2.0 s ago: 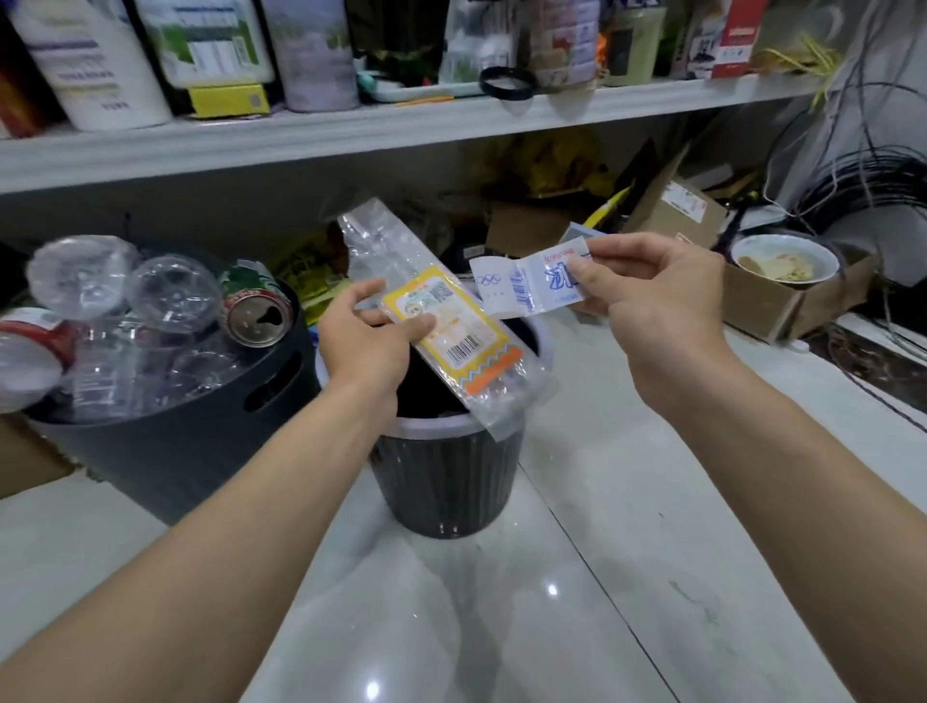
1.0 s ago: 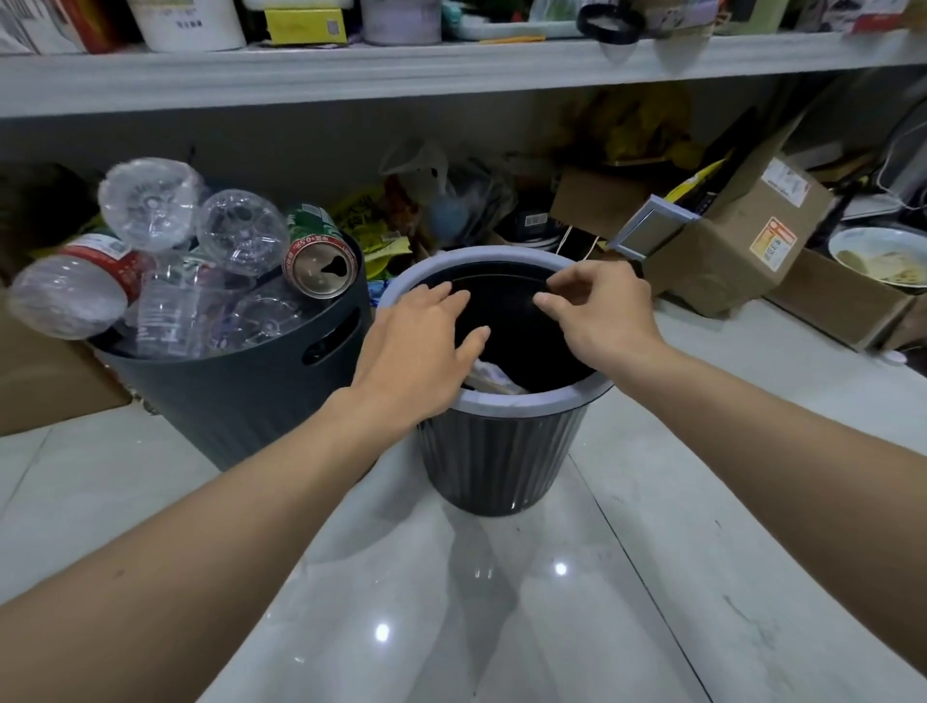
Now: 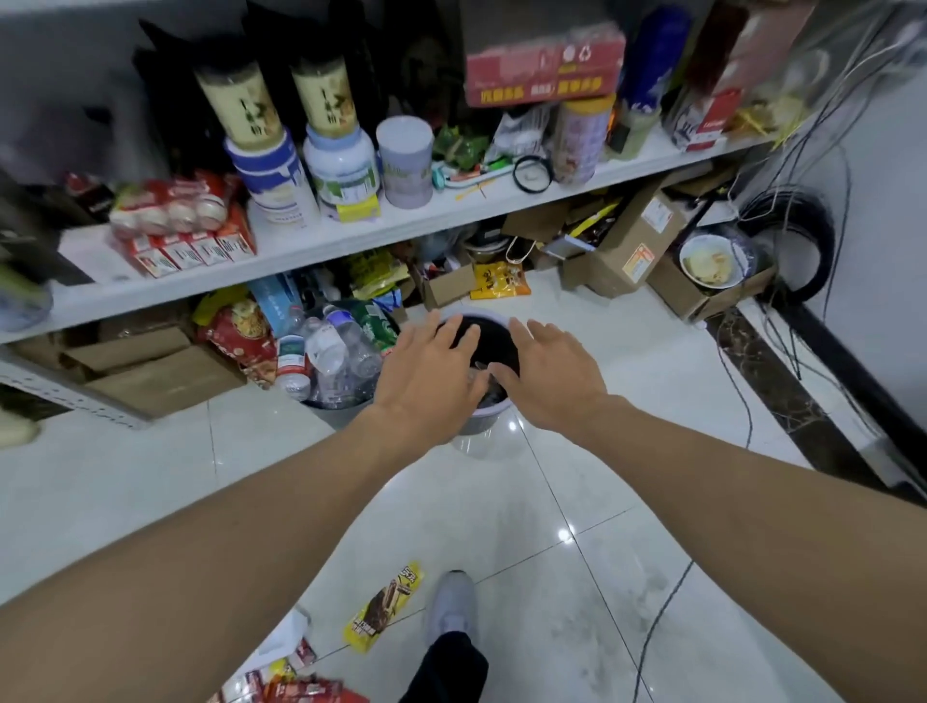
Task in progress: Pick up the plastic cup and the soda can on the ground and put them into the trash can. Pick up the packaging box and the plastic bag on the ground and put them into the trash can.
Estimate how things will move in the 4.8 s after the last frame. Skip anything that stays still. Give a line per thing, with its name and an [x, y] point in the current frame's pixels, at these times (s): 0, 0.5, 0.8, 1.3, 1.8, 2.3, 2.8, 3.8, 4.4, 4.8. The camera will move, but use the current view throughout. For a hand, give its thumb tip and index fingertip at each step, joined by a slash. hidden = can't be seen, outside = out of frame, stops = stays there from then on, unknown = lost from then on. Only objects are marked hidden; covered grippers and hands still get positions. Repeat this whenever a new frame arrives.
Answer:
white and red packaging box: hidden outside outside outside outside outside outside [269, 685] [185, 676] [122, 702]
left hand: [488, 365]/[473, 317] [428, 476]/[415, 396] [297, 533]/[308, 428] [46, 674]/[98, 551] outside outside outside/[258, 669] [218, 687]/[227, 644] outside/[118, 671] outside
right hand: [495, 359]/[516, 318] [458, 478]/[491, 409] [362, 540]/[410, 455] outside/[238, 610] outside outside outside outside/[268, 664] outside/[189, 652] outside/[120, 683]

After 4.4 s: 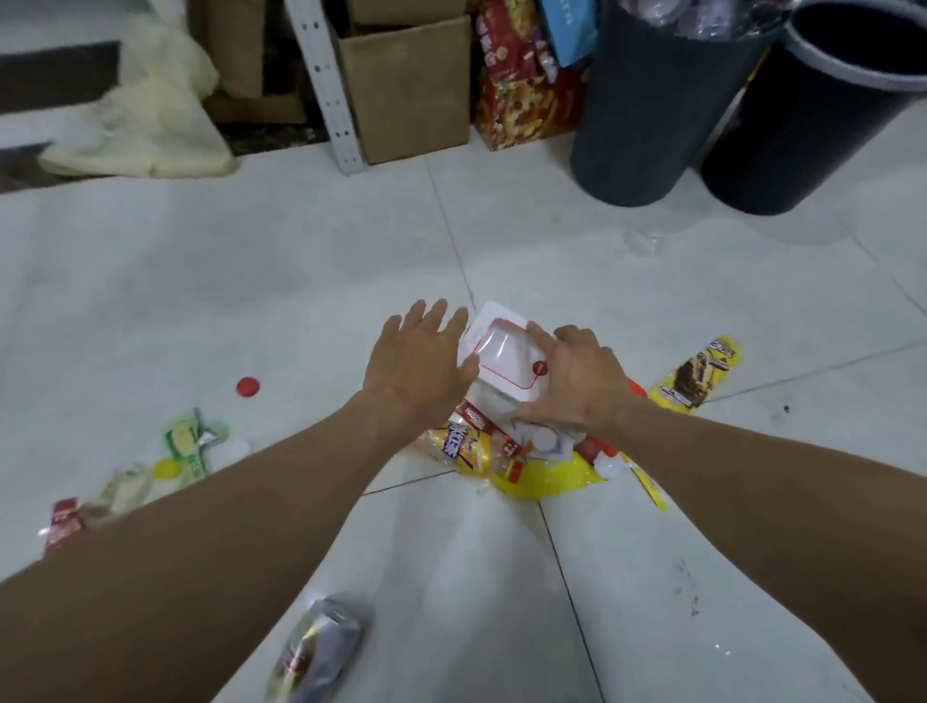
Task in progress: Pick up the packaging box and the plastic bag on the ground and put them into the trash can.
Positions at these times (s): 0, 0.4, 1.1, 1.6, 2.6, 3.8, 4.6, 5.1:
white and red packaging box: [510, 362] [424, 384] [354, 438] [355, 456] [379, 395] [888, 61] outside outside
silver and yellow soda can: [316, 652] [316, 652] [316, 652] [316, 652] [312, 539] [733, 57] outside [888, 34]
left hand: [476, 350]/[463, 300] [369, 416]/[352, 363] [303, 542]/[276, 488] [330, 594]/[290, 527] [319, 548]/[297, 488] outside outside outside
right hand: [508, 406]/[532, 317] [407, 439]/[425, 355] [334, 509]/[344, 424] [339, 530]/[342, 440] [359, 466]/[368, 387] outside outside outside

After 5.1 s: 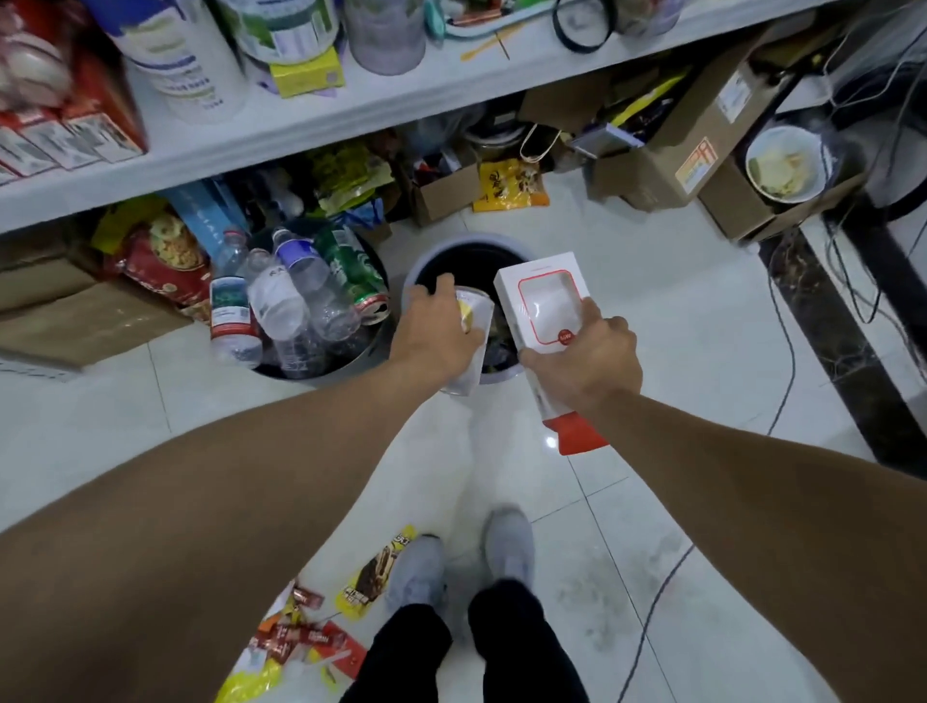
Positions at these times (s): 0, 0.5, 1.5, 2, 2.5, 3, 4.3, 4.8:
white and red packaging box: [549, 319] [548, 292] [465, 324] stops
silver and yellow soda can: [469, 336] [469, 335] [497, 342] stops
orange drink bottle with red cap: hidden hidden hidden hidden hidden hidden [156, 697] [192, 619]
left hand: [480, 326]/[451, 279] [477, 298]/[447, 268] [450, 295]/[429, 253] [466, 364]/[452, 302] [439, 629]/[429, 535] outside outside outside
right hand: [520, 347]/[584, 302] [523, 299]/[577, 265] [505, 324]/[525, 311] [499, 382]/[524, 323] [477, 638]/[515, 549] outside outside outside/[140, 663]

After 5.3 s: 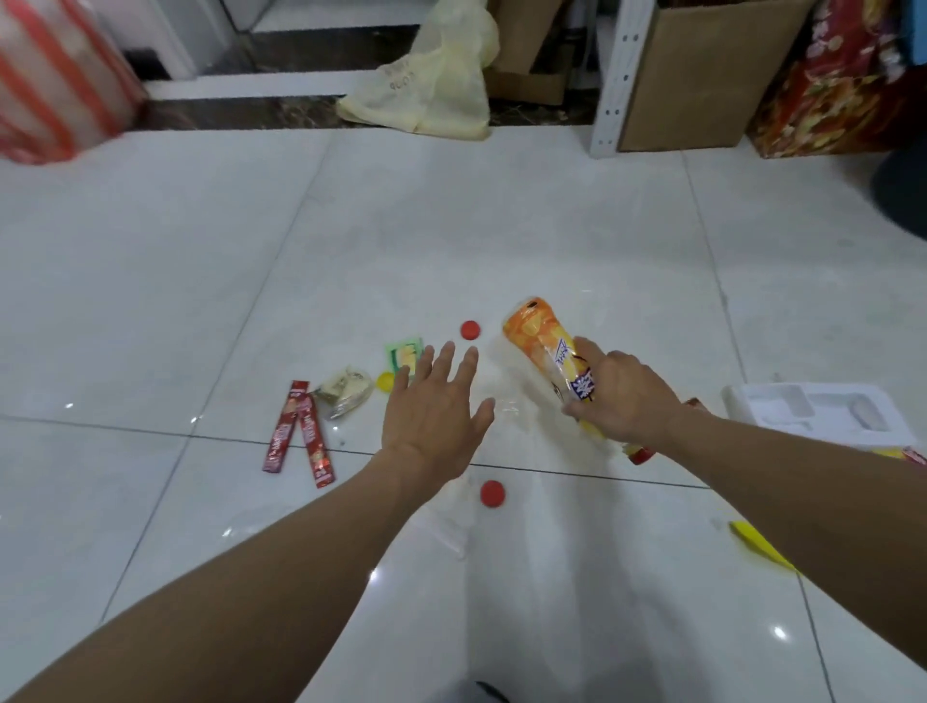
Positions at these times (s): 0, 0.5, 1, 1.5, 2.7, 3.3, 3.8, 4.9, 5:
orange drink bottle with red cap: [565, 365] [454, 381] [439, 399] [464, 387] outside outside outside outside outside
clear plastic cup: hidden [232, 539] [280, 508] [323, 480] hidden hidden hidden outside outside
left hand: [490, 390]/[470, 338] [361, 446]/[333, 397] [342, 515]/[289, 459] [343, 477]/[320, 445] unknown
right hand: [561, 400]/[575, 337] [423, 418]/[440, 367] [406, 437]/[422, 379] [435, 422]/[453, 363] unknown

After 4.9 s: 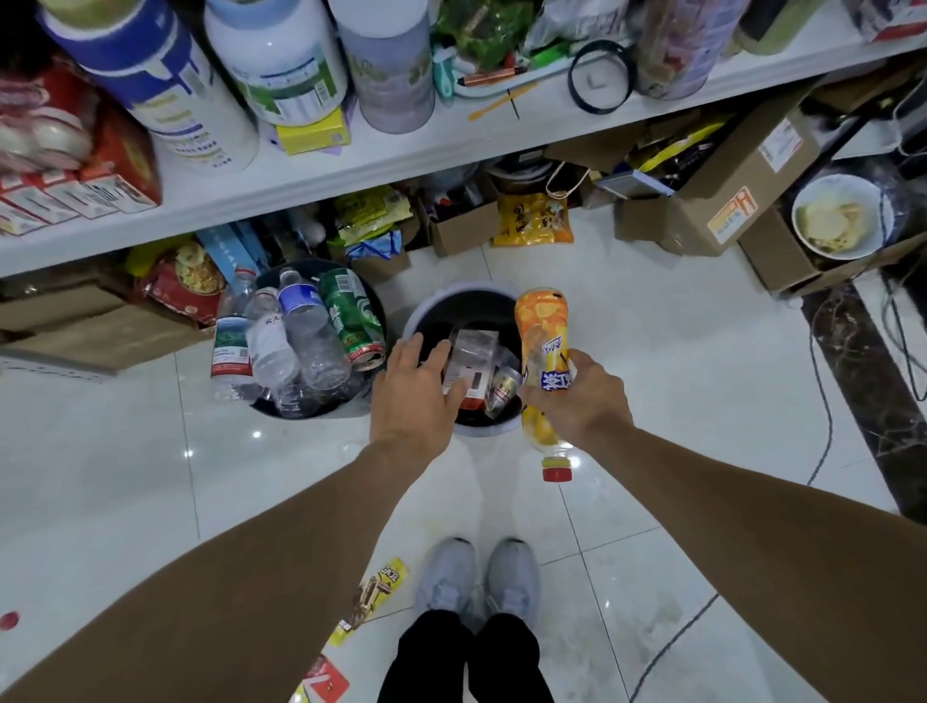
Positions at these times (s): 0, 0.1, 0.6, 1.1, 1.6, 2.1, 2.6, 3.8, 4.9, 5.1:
orange drink bottle with red cap: [546, 377] [541, 375] [462, 354] stops
white plastic packaging tray: hidden hidden hidden hidden hidden hidden hidden [275, 568] [290, 546] [295, 535]
left hand: [461, 370]/[439, 332] [453, 366]/[431, 329] [434, 376]/[415, 334] [441, 410]/[428, 354] [408, 633]/[397, 542] outside outside [249, 636]/[241, 585] [247, 635]/[234, 581] [236, 633]/[222, 584]
right hand: [520, 378]/[557, 357] [512, 377]/[548, 354] [495, 363]/[527, 350] [489, 421]/[514, 370] [487, 641]/[512, 548] outside outside [256, 609]/[255, 571] [273, 631]/[263, 581] [285, 625]/[288, 582]

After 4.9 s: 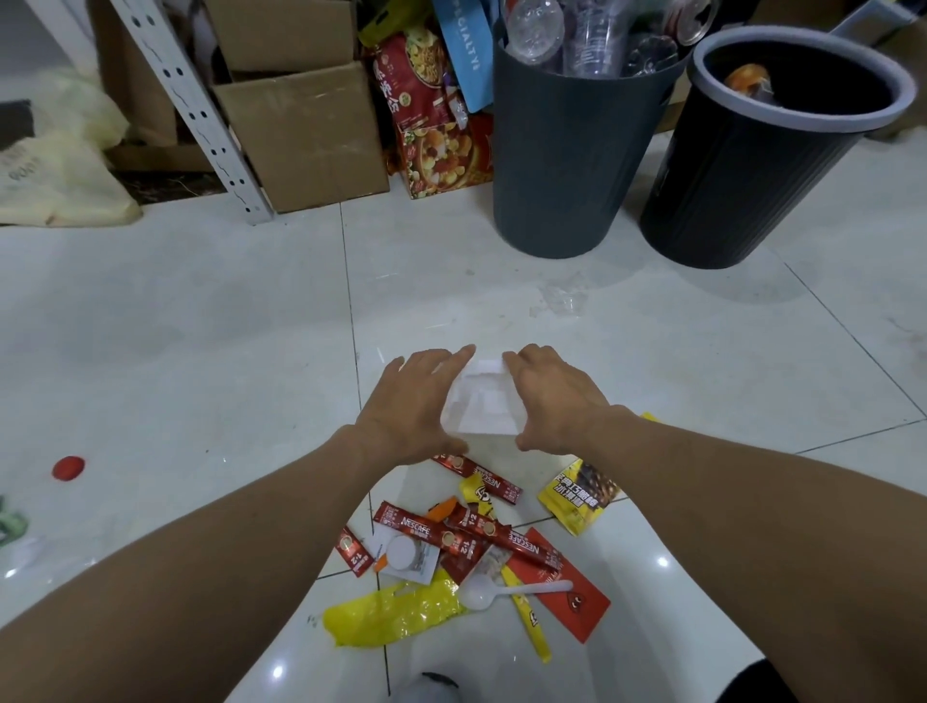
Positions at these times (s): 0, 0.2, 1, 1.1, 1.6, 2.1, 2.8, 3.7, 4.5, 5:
white plastic packaging tray: [484, 396] [490, 381] [516, 358] [517, 358] [511, 357] [535, 312] [748, 174] [834, 51] [792, 116] [792, 116]
orange plastic strip: [442, 509] [442, 509] [443, 489] [443, 486] [444, 475] [436, 415] [601, 284] [736, 125] [779, 99] [779, 99]
left hand: [472, 445]/[469, 340] [451, 447]/[444, 352] [453, 509]/[464, 475] [448, 516]/[463, 483] [447, 474]/[454, 461] [443, 378]/[454, 362] [616, 236]/[623, 217] [758, 68]/[767, 47] [783, 26]/[776, 11] [785, 65]/[768, 48]
right hand: [518, 438]/[506, 353] [537, 429]/[543, 358] [543, 421]/[571, 353] [544, 421]/[572, 355] [536, 419]/[565, 354] [535, 373]/[587, 320] [725, 226]/[812, 202] [838, 45]/[896, 58] [869, 58]/[905, 44] [824, 66]/[841, 42]

